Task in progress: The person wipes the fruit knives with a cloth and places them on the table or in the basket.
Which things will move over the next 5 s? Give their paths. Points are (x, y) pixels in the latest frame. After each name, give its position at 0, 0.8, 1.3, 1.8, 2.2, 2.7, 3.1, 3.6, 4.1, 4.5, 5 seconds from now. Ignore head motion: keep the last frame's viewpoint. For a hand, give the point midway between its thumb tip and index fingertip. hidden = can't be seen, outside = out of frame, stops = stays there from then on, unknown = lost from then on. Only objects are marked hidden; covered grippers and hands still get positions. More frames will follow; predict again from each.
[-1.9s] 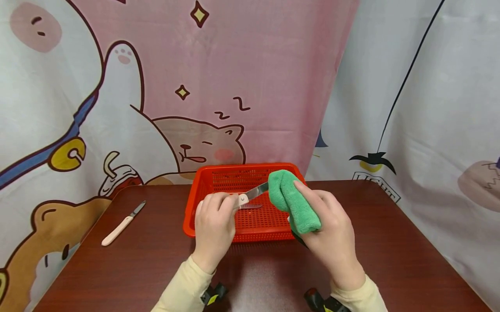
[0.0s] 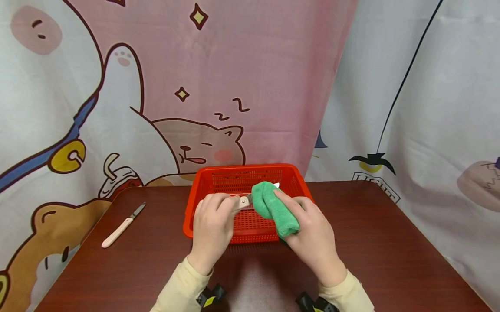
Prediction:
green cloth: (273, 207) (288, 198) (297, 195) (310, 190) (312, 189) (315, 188) (313, 188) (312, 189) (309, 190) stops
fruit knife with cream handle: (246, 201) (246, 201) (246, 201) (245, 202) (245, 201) (246, 186) (249, 176) (247, 173) (247, 181) (247, 188) (242, 194)
left hand: (245, 203) (245, 204) (245, 204) (244, 206) (244, 207) (244, 193) (249, 181) (249, 177) (248, 185) (248, 190) (243, 196)
right hand: (286, 209) (300, 203) (307, 199) (321, 193) unknown

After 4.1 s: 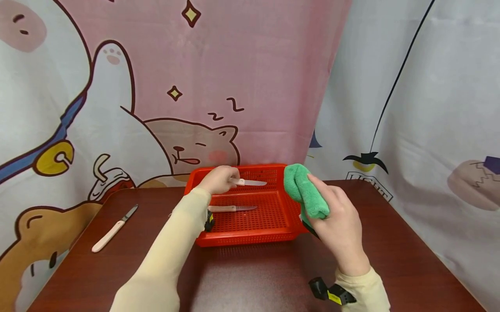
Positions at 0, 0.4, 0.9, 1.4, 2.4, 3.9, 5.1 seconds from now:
fruit knife with cream handle: (242, 182) (242, 188) (237, 194) (234, 197) (231, 200) stops
left hand: (243, 185) (243, 191) (238, 197) (233, 199) (244, 185) (196, 189) (125, 223)

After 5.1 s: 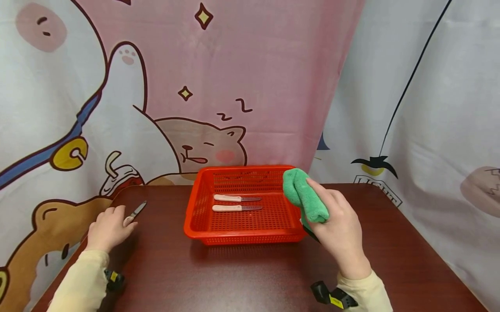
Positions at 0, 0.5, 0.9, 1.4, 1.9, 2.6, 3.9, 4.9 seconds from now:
green cloth: (305, 194) (304, 194) (303, 195) (292, 200) (280, 208) (261, 218) (247, 210) (248, 209)
fruit knife with cream handle: (127, 222) (127, 221) (128, 221) (128, 220) (128, 219) (140, 206) (222, 190) (243, 196)
left hand: (135, 219) (130, 228) (130, 229) (129, 229) (129, 227) (141, 214) (229, 199) (241, 208)
right hand: (314, 198) (315, 199) (313, 199) (304, 204) (292, 211) (274, 219) (257, 211) (258, 210)

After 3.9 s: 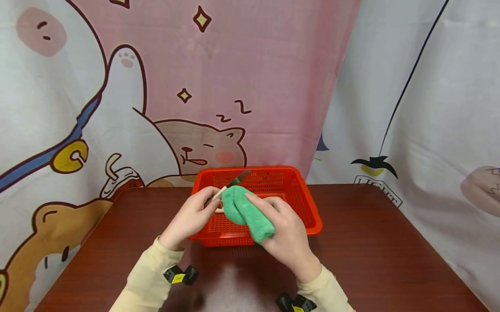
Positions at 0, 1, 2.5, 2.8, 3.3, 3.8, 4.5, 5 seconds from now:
green cloth: (246, 211) (247, 210) (262, 204) (271, 198) (278, 195) (297, 186) (302, 187) (278, 200)
fruit knife with cream handle: (221, 192) (242, 198) (242, 203) (243, 204) (242, 205) (236, 200) stops
left hand: (228, 200) (240, 209) (248, 209) (250, 209) (249, 212) (243, 208) stops
right hand: (256, 212) (257, 211) (272, 202) (282, 198) (289, 195) (305, 188) (310, 188) (288, 198)

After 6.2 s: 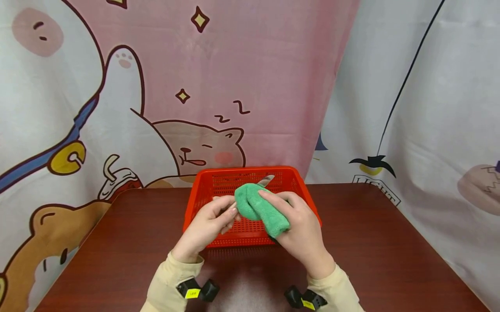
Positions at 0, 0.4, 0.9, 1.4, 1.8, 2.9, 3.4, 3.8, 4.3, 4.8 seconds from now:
green cloth: (260, 208) (271, 201) (282, 195) (291, 190) (299, 188) (281, 198) (262, 208) (258, 210) (261, 209) (270, 203)
right hand: (270, 206) (281, 201) (293, 196) (301, 192) (308, 189) (290, 198) (273, 208) (269, 209) (271, 208) (281, 203)

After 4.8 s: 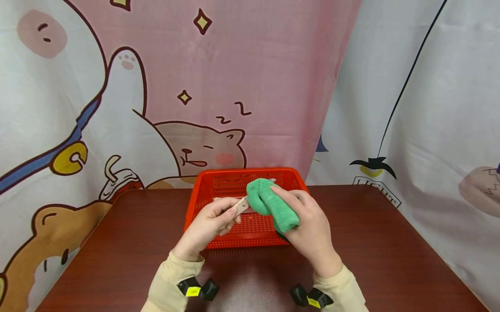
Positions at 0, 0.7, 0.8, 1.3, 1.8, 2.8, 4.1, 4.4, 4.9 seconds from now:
green cloth: (271, 204) (287, 195) (288, 194) (301, 189) (302, 188) (302, 188) (289, 195) (277, 201) (261, 210)
fruit knife with cream handle: (241, 205) (243, 206) (243, 206) (241, 206) (240, 204) (236, 202) (238, 196) (239, 196) (245, 199)
left hand: (248, 210) (249, 212) (249, 212) (249, 211) (247, 209) (242, 207) (240, 200) (241, 199) (241, 204)
right hand: (282, 204) (296, 197) (298, 197) (310, 190) (311, 190) (311, 190) (298, 197) (288, 203) (271, 210)

